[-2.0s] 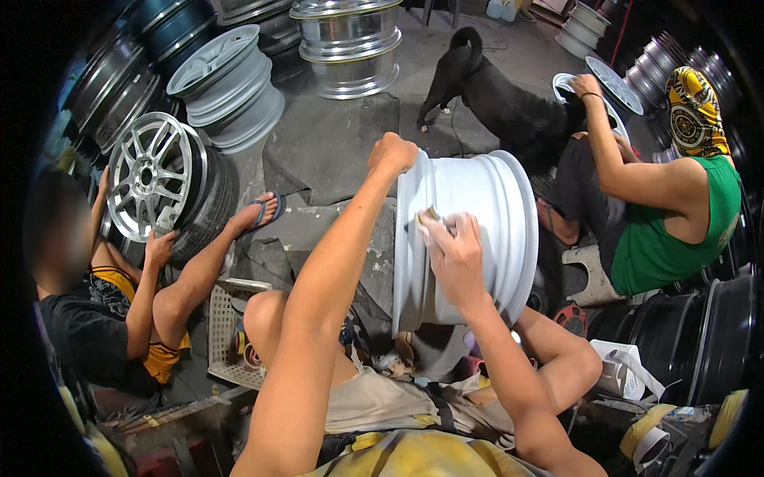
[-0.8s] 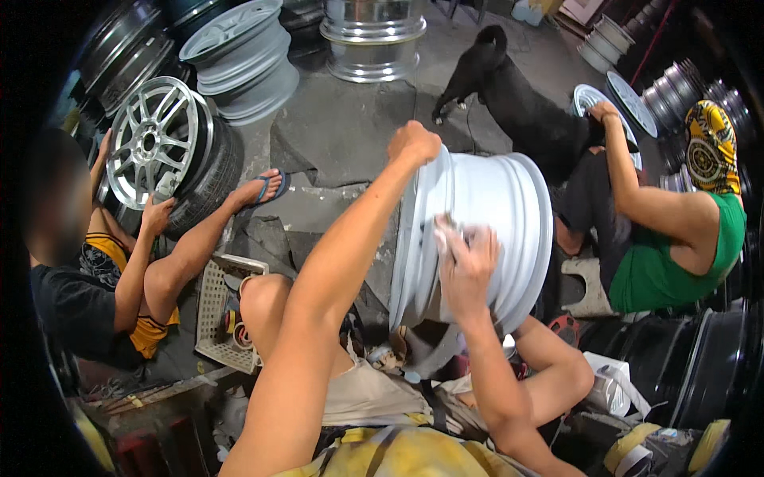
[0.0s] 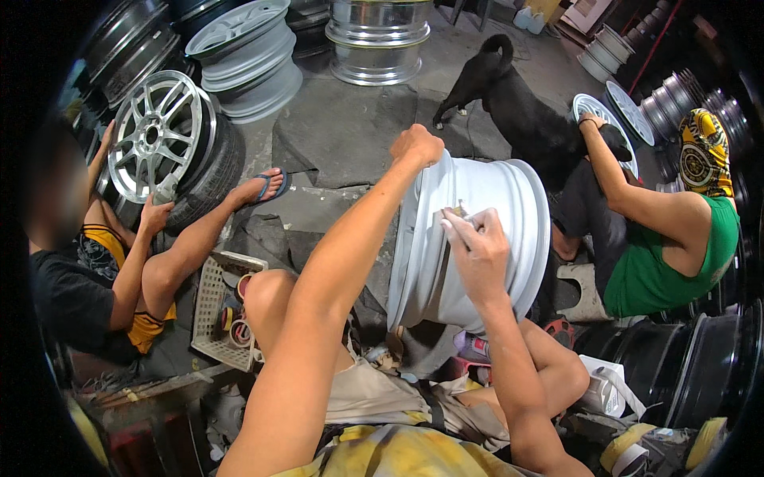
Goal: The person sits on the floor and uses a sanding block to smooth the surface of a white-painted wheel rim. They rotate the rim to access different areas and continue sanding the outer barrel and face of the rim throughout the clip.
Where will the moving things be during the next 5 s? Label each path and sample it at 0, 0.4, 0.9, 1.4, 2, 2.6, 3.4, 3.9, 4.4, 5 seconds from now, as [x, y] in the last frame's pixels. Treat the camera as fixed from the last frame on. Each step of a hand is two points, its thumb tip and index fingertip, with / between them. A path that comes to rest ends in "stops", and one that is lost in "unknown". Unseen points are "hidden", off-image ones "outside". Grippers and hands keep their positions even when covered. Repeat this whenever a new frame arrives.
folded gray sandpaper: [455, 215] [444, 214] [447, 207] [445, 228] [446, 223] [447, 214] [442, 206] [446, 216] [445, 198] [444, 203]
right hand: [448, 234]/[447, 217] [442, 229]/[442, 213] [444, 228]/[444, 212] [435, 235]/[435, 219] [435, 240]/[437, 220] [439, 233]/[440, 212] [430, 225]/[435, 206] [438, 228]/[441, 208] [435, 220]/[440, 202] [433, 222]/[438, 206]

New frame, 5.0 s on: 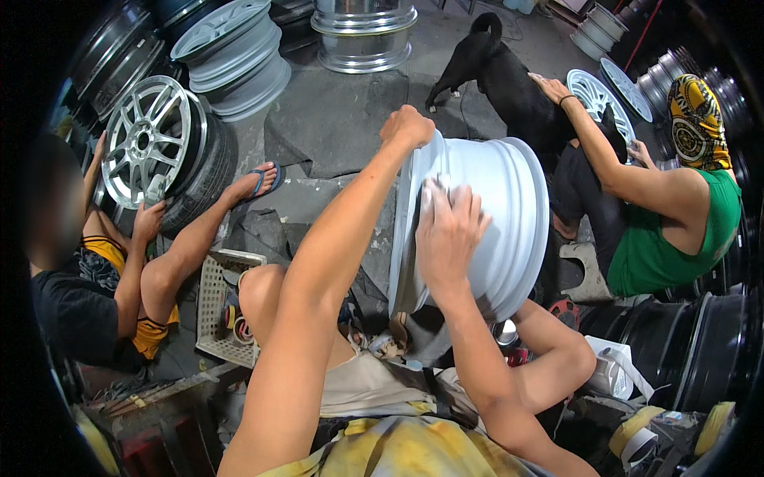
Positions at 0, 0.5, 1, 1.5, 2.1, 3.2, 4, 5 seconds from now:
folded gray sandpaper: [439, 185] [436, 197] [443, 198] [442, 206] [443, 198] [495, 239] [489, 149] [429, 206]
left hand: [421, 126]/[411, 125] [419, 126]/[412, 125] [419, 128]/[411, 127] [420, 125]/[412, 124] [420, 123]/[411, 124] [423, 126]/[410, 131] [475, 144]/[466, 154] [407, 134]/[398, 161]
right hand: [429, 204]/[433, 188] [436, 211]/[434, 192] [437, 218]/[436, 195] [439, 218]/[436, 196] [435, 213]/[435, 192] [481, 255]/[485, 236] [515, 181]/[492, 168] [429, 209]/[426, 190]

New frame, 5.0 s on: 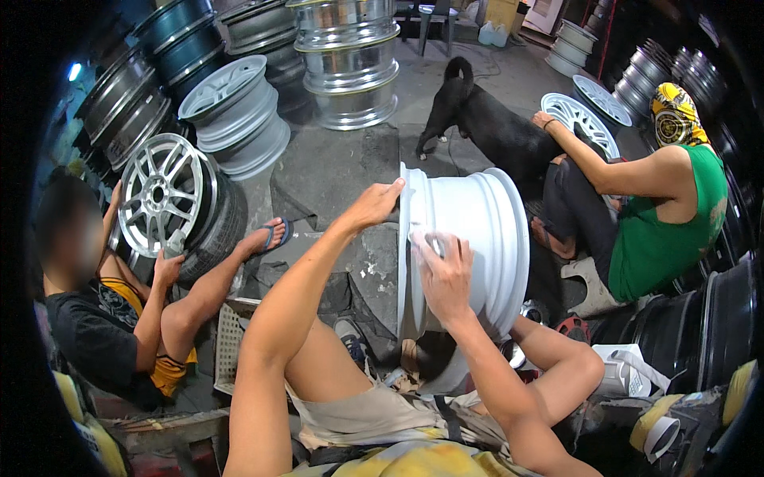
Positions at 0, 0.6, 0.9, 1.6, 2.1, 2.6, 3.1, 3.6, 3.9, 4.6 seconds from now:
white-painted wheel rim: [464, 248] [463, 248] [464, 247] [463, 248] [461, 248] [459, 243] [467, 242] [461, 235] [465, 236] [457, 231]
folded gray sandpaper: [425, 241] [419, 194] [423, 170] [421, 243] [403, 267] [424, 257] [439, 198] [450, 233] [440, 167] [487, 218]
left hand: [401, 180]/[396, 205] [411, 195]/[418, 212] [411, 191]/[415, 213] [412, 188]/[417, 207] [397, 177]/[413, 214] [406, 170]/[413, 200] [422, 183]/[408, 193] [407, 161]/[397, 174] [418, 163]/[407, 172] [404, 156]/[394, 168]
right hand: [426, 243]/[420, 226] [423, 206]/[422, 193] [423, 172]/[425, 173] [424, 254]/[420, 236] [403, 277]/[398, 261] [423, 271]/[418, 255] [438, 208]/[438, 198] [454, 242]/[448, 222] [446, 172]/[447, 171] [486, 227]/[482, 210]

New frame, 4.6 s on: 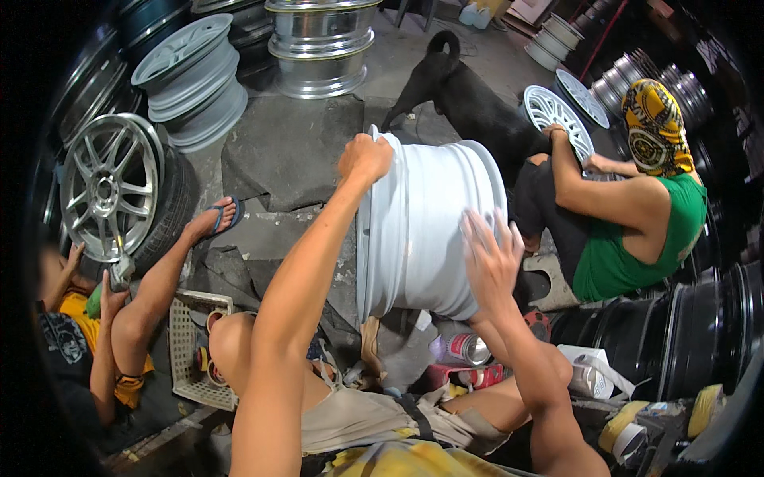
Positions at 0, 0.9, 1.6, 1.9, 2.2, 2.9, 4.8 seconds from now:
white-painted wheel rim: [432, 227] [448, 236] [437, 219] [438, 221] [435, 219] [434, 220] [437, 234]
folded gray sandpaper: [470, 221] [490, 158] [495, 269] [478, 155] [478, 167] [470, 211] [411, 203]
left hand: [382, 140]/[368, 150] [399, 152]/[384, 159] [386, 124]/[375, 126] [386, 128]/[373, 130] [388, 122]/[374, 121] [387, 124]/[371, 126] [380, 141]/[376, 158]
right hand: [468, 231]/[465, 211] [493, 164]/[495, 159] [496, 290]/[497, 269] [477, 164]/[479, 155] [480, 179]/[481, 166] [476, 228]/[473, 210] [406, 210]/[405, 195]

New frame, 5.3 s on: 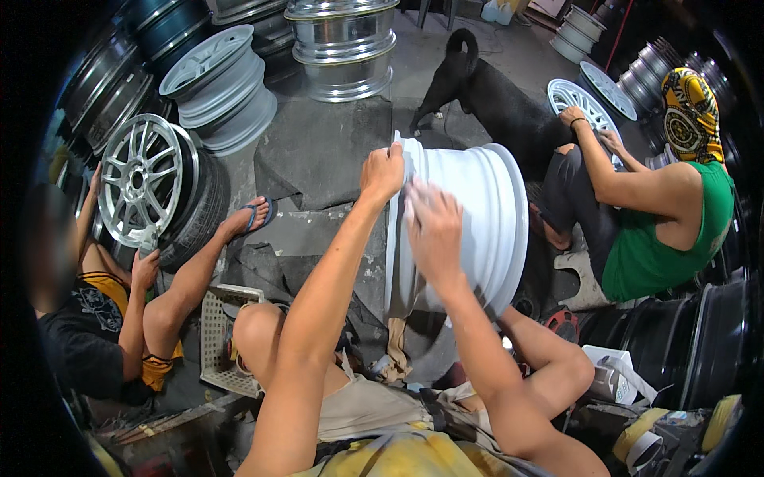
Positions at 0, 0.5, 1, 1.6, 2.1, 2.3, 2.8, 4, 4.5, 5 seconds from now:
white-painted wheel rim: [458, 229] [462, 231] [461, 238] [452, 215] [458, 200] stops
folded gray sandpaper: [412, 188] [424, 148] [423, 143] [430, 300] [440, 148] [439, 214] [413, 320] [456, 285] [447, 289] [452, 279]
left hand: [395, 143]/[393, 160] [406, 147]/[403, 165] [403, 159]/[403, 178] [398, 127]/[385, 145] [402, 245]/[384, 247] [402, 243]/[381, 249] [417, 259]/[403, 270] [400, 246]/[412, 223] [441, 279]/[437, 277] [439, 271]/[430, 272]
right hand: [415, 202]/[413, 186] [425, 148]/[426, 145] [420, 141]/[424, 148] [437, 313]/[431, 301] [442, 156]/[442, 142] [435, 235]/[431, 220] [406, 321]/[410, 313] [460, 286]/[458, 284] [449, 290]/[446, 285] [449, 288]/[446, 281]

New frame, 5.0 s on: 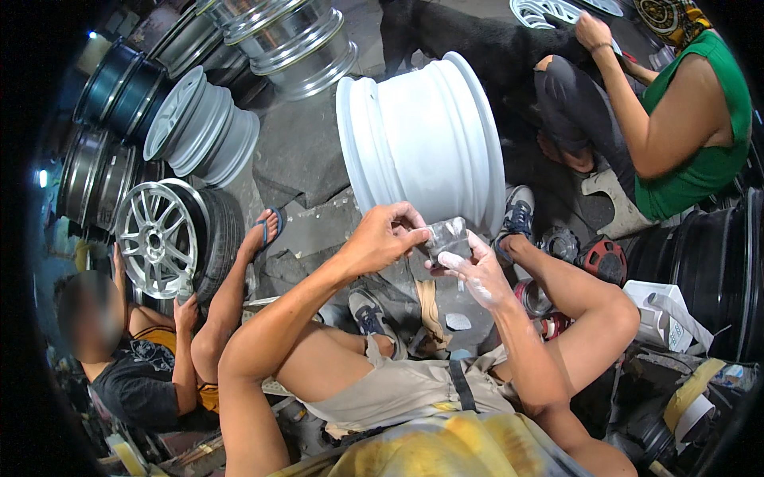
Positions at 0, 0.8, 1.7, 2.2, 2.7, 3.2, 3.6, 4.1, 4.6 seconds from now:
white-painted wheel rim: [421, 149] [421, 149] [426, 150] [433, 154] [436, 154] stops
folded gray sandpaper: [445, 241] [445, 259] [443, 210] [398, 157] [393, 140] [402, 172] [399, 159] [397, 125] [421, 175]
left hand: [427, 237]/[419, 240] [433, 256]/[431, 256] [367, 126]/[361, 111] [353, 95]/[348, 111] [354, 99]/[352, 114] [357, 102]/[357, 117] [359, 106]/[361, 121] stops
right hand: [444, 252]/[441, 245] [453, 256]/[440, 252] [438, 220]/[435, 205] [397, 155]/[397, 149] [393, 139]/[395, 137] [402, 169]/[404, 163] [399, 154]/[403, 155] [395, 124]/[400, 122] [411, 173]/[423, 168]

